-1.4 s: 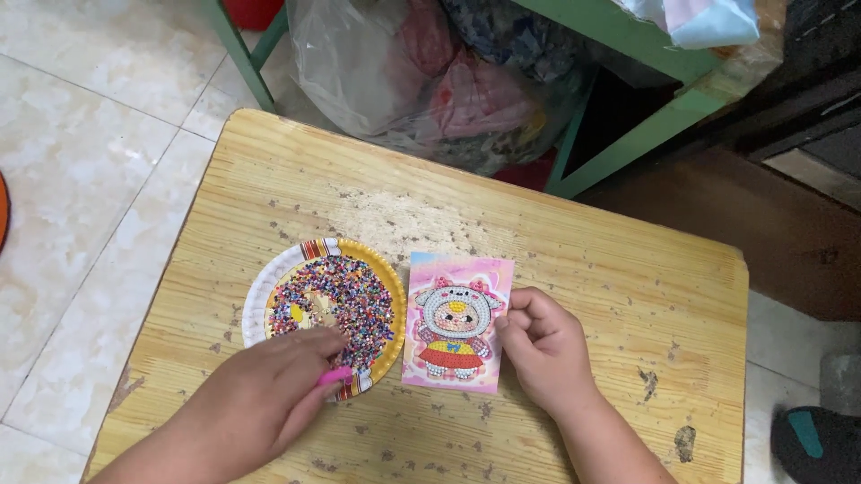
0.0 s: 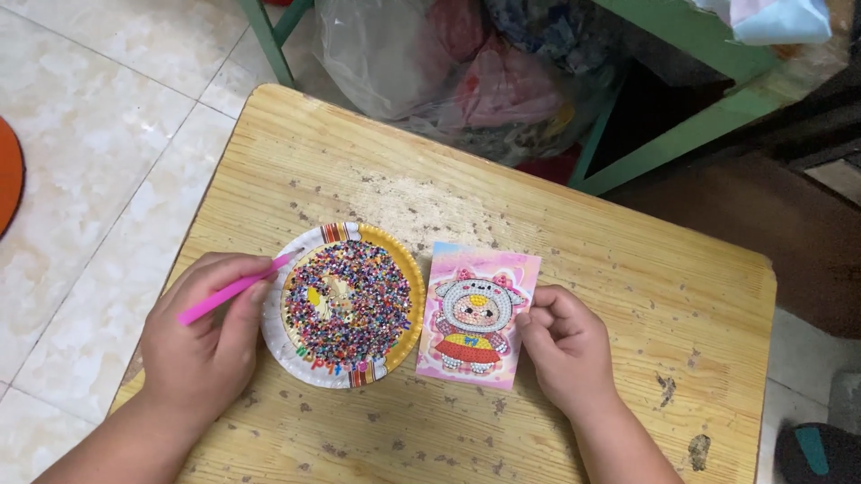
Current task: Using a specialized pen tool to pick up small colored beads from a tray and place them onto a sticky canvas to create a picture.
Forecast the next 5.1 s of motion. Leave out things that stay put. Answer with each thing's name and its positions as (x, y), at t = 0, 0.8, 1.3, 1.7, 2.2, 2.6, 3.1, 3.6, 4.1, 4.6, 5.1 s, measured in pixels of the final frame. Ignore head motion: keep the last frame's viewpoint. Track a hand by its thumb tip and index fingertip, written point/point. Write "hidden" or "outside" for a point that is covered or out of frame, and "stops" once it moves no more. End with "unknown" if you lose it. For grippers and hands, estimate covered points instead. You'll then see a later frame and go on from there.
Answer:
pink diamond painting pen: (235, 289) (257, 270) (271, 272) (272, 270) (289, 277) (299, 279) (273, 265) (269, 270) (273, 276) (282, 283) (244, 267)
pink cartoon canvas card: (476, 316) (487, 313) stops
left hand: (259, 281)/(263, 262) (286, 274)/(291, 265) (303, 276)/(297, 268) (298, 271)/(297, 260) (307, 277)/(311, 260) (319, 283)/(326, 262) (291, 267)/(300, 259) (290, 271)/(292, 266) (295, 278)/(291, 276) (299, 289)/(306, 290) (261, 270)/(277, 269)
right hand: (522, 315)/(517, 305) (532, 316)/(530, 306) stops

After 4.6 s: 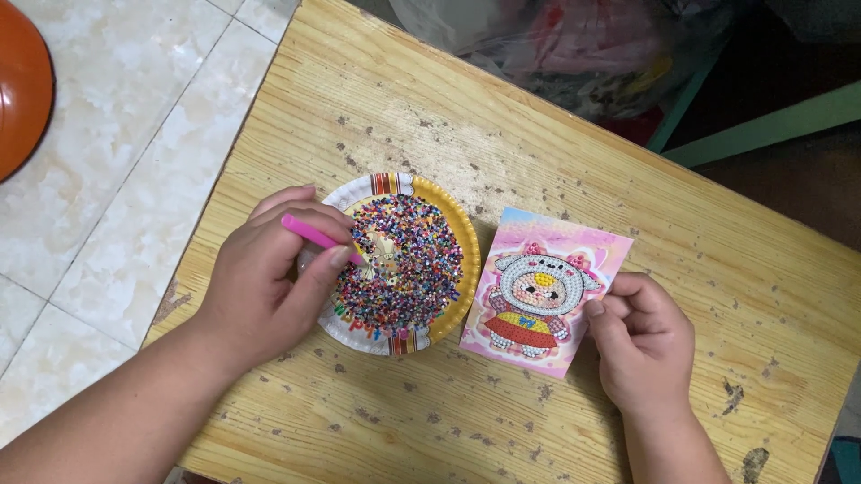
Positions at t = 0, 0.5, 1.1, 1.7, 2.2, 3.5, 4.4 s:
pink diamond painting pen: (323, 241) (281, 217) (309, 240) (286, 222) (292, 231) (354, 264) (309, 221)
left hand: (342, 249)/(349, 250) (300, 222)/(317, 223) (331, 254)/(334, 248) (306, 228)/(320, 223) (308, 240)/(325, 232) (366, 278)/(384, 288) (326, 231)/(345, 233)

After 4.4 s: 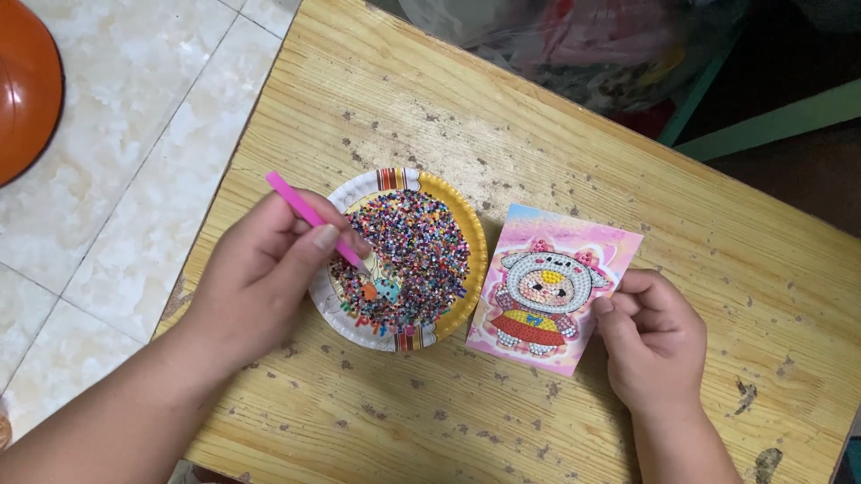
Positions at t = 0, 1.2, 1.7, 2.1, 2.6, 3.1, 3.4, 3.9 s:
pink diamond painting pen: (313, 219) (333, 239) (344, 245) (346, 249) (528, 338) (537, 344) (539, 342) (540, 338)
pink cartoon canvas card: (553, 289) (553, 289) (551, 289) (535, 291) stops
left hand: (331, 229)/(350, 231) (362, 251)/(364, 249) (365, 254)/(365, 250) (368, 259)/(377, 251) (557, 337)/(564, 319) (562, 340)/(568, 325) (563, 337)/(572, 324) (563, 333)/(573, 320)
right hand: (602, 299)/(604, 293) (602, 298)/(606, 291) (601, 299)/(605, 291) (585, 300)/(583, 289) (578, 296)/(580, 304) (581, 296)/(588, 303) stops

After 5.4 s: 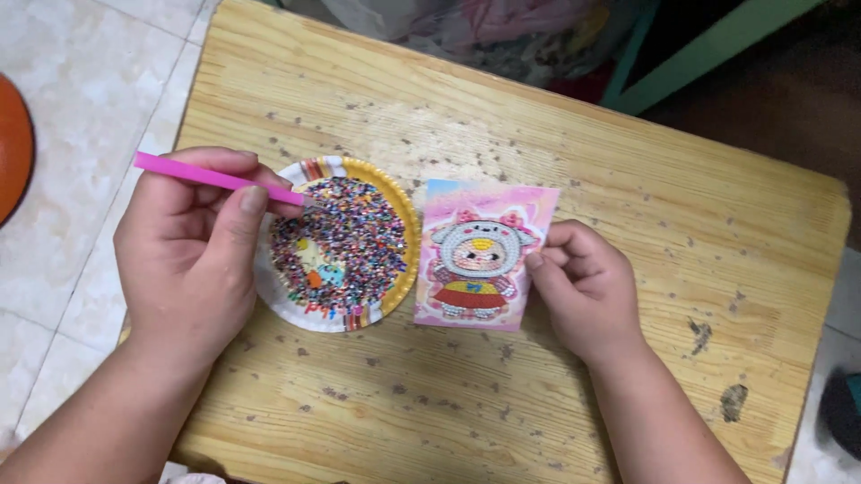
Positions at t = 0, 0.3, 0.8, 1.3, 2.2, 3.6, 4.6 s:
pink diamond painting pen: (222, 180) (257, 199) (275, 211) (280, 213) (289, 219) (286, 216) (291, 221)
pink cartoon canvas card: (483, 255) (490, 255) (499, 253) stops
left hand: (258, 188)/(246, 165) (288, 219)/(284, 196) (305, 237)/(301, 231) (308, 238)/(301, 234) (322, 249)/(322, 241) (314, 238)/(313, 232) (315, 247)/(315, 244)
right hand: (531, 258)/(526, 249) (536, 257)/(531, 248) (544, 259)/(547, 251) stops

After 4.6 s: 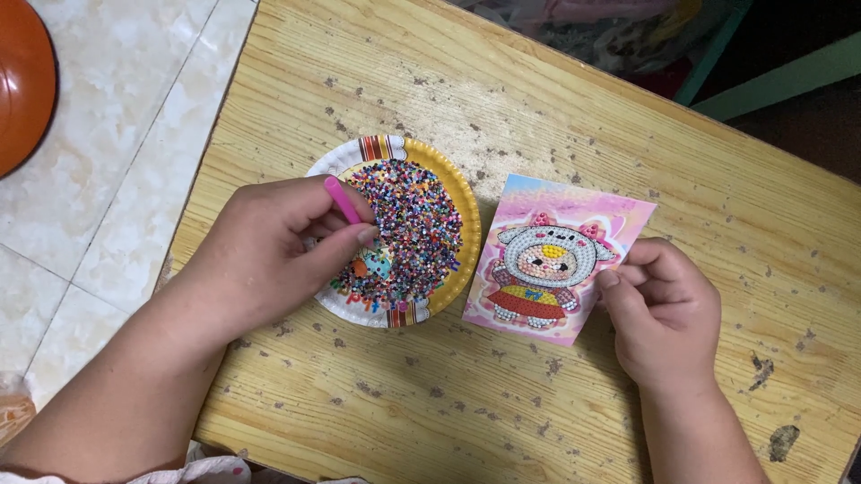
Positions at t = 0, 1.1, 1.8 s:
pink diamond painting pen: (347, 206) (377, 238) (376, 246)
left hand: (370, 236)/(371, 233) (398, 265)/(405, 258) (395, 267)/(397, 265)

